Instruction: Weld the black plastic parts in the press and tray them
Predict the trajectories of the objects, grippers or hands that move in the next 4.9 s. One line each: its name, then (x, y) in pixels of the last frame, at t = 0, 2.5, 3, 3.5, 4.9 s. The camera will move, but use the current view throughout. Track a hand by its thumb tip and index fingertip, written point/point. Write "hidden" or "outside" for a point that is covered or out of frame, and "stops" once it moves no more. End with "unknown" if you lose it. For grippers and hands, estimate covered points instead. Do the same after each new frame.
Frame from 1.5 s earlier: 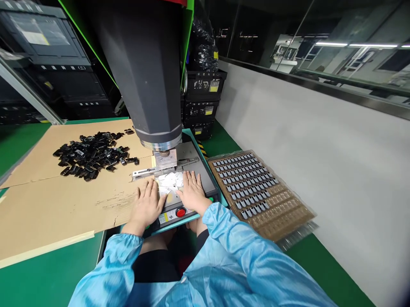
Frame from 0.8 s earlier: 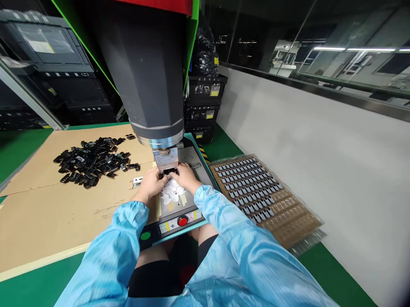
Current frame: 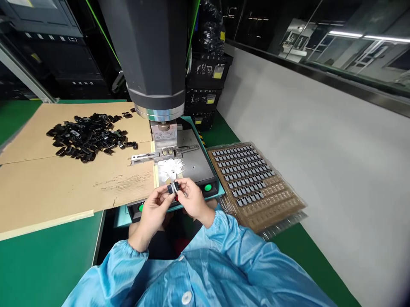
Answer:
black plastic part: (170, 189) hidden hidden hidden (269, 189)
black plastic part: (176, 186) (268, 198) hidden hidden (265, 191)
right hand: (177, 193)/(175, 182) (266, 198)/(266, 195) (271, 197)/(271, 192) (253, 177)/(251, 174) (183, 171)/(180, 171)

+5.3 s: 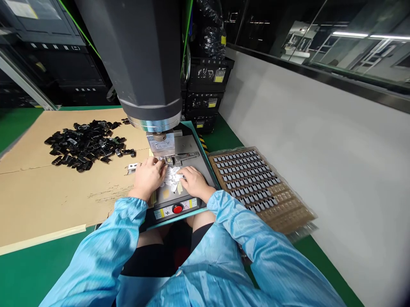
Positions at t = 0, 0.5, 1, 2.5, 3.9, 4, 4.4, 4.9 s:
black plastic part: hidden hidden hidden hidden (123, 182) (125, 182) (136, 176) (164, 161)
black plastic part: hidden hidden hidden (123, 178) (141, 174) (153, 170) (169, 160) (169, 160)
bunch of black plastic parts: hidden hidden hidden (98, 167) (91, 184) stops
small white plastic insert: (179, 173) (179, 163) hidden hidden hidden hidden hidden hidden
left hand: (167, 167)/(163, 162) (163, 193)/(163, 183) (172, 202)/(175, 189) (119, 167)/(117, 165) (125, 190)/(126, 188) (129, 187)/(126, 187) (138, 178)/(137, 176) (167, 164)/(167, 158)
right hand: (182, 178)/(177, 175) (184, 167)/(177, 163) (170, 166)/(164, 159) (183, 175)/(180, 168) (144, 177)/(138, 175) (156, 173)/(150, 170) (169, 162)/(168, 158) (174, 166)/(168, 158)

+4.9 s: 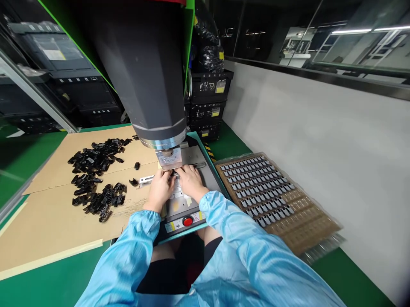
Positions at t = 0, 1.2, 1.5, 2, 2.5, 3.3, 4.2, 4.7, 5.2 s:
black plastic part: (172, 174) hidden hidden hidden (171, 171) (171, 172) (176, 215) (179, 221) (175, 227)
black plastic part: (176, 172) hidden hidden hidden (177, 170) (177, 171) (183, 213) (186, 219) (188, 220)
left hand: (175, 176)/(174, 171) (138, 186)/(139, 179) (142, 165)/(143, 163) (135, 178)/(136, 175) (94, 187)/(98, 182) (168, 178)/(165, 171) (180, 224)/(175, 213) (183, 231)/(178, 220) (173, 227)/(176, 216)
right hand: (181, 179)/(175, 171) (203, 189)/(198, 181) (197, 188)/(195, 182) (197, 188)/(195, 183) (197, 188)/(195, 183) (177, 175)/(179, 167) (184, 222)/(183, 210) (185, 226)/(186, 216) (188, 221)/(185, 209)

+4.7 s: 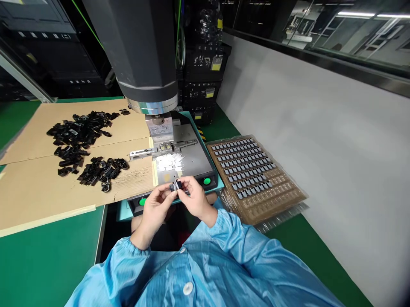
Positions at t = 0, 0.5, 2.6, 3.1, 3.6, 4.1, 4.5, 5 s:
small white plastic insert: hidden hidden hidden hidden hidden hidden (169, 165) (166, 147)
small white plastic insert: hidden hidden hidden hidden hidden hidden (187, 157) (170, 145)
left hand: (176, 193)/(171, 185) (166, 190)/(169, 182) unknown
right hand: (177, 190)/(179, 182) (181, 185)/(178, 176) (272, 181)/(274, 177) (273, 179)/(272, 174) (233, 163)/(231, 160) (180, 170)/(181, 170) (189, 159)/(185, 157) (173, 150)/(168, 146)

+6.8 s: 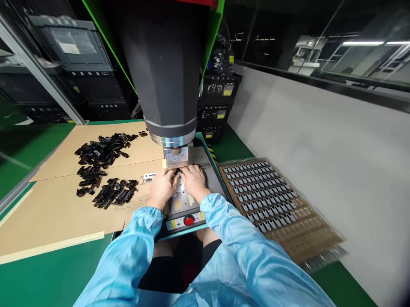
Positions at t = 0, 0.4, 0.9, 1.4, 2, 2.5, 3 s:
black plastic part: (176, 172) (176, 171) (176, 171) hidden hidden (175, 172) (176, 197)
black plastic part: (180, 171) (182, 171) (182, 171) hidden hidden (183, 170) (184, 195)
left hand: (178, 175)/(176, 171) (173, 185)/(170, 171) (151, 228)/(155, 205) (180, 199)/(176, 184) (175, 189)/(171, 178) (181, 173)/(176, 165) (177, 204)/(175, 194)
right hand: (181, 174)/(180, 169) (192, 182)/(189, 170) (222, 212)/(215, 195) (194, 192)/(192, 179) (192, 183)/(191, 172) (180, 171)/(181, 162) (182, 201)/(182, 192)

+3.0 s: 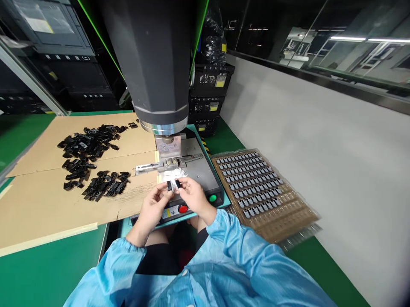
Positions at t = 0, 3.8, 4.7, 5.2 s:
small white plastic insert: hidden hidden (192, 182) (192, 173)
right hand: (177, 189)/(176, 180) (240, 181)/(236, 176) (195, 182)/(192, 183) (191, 176)/(194, 176)

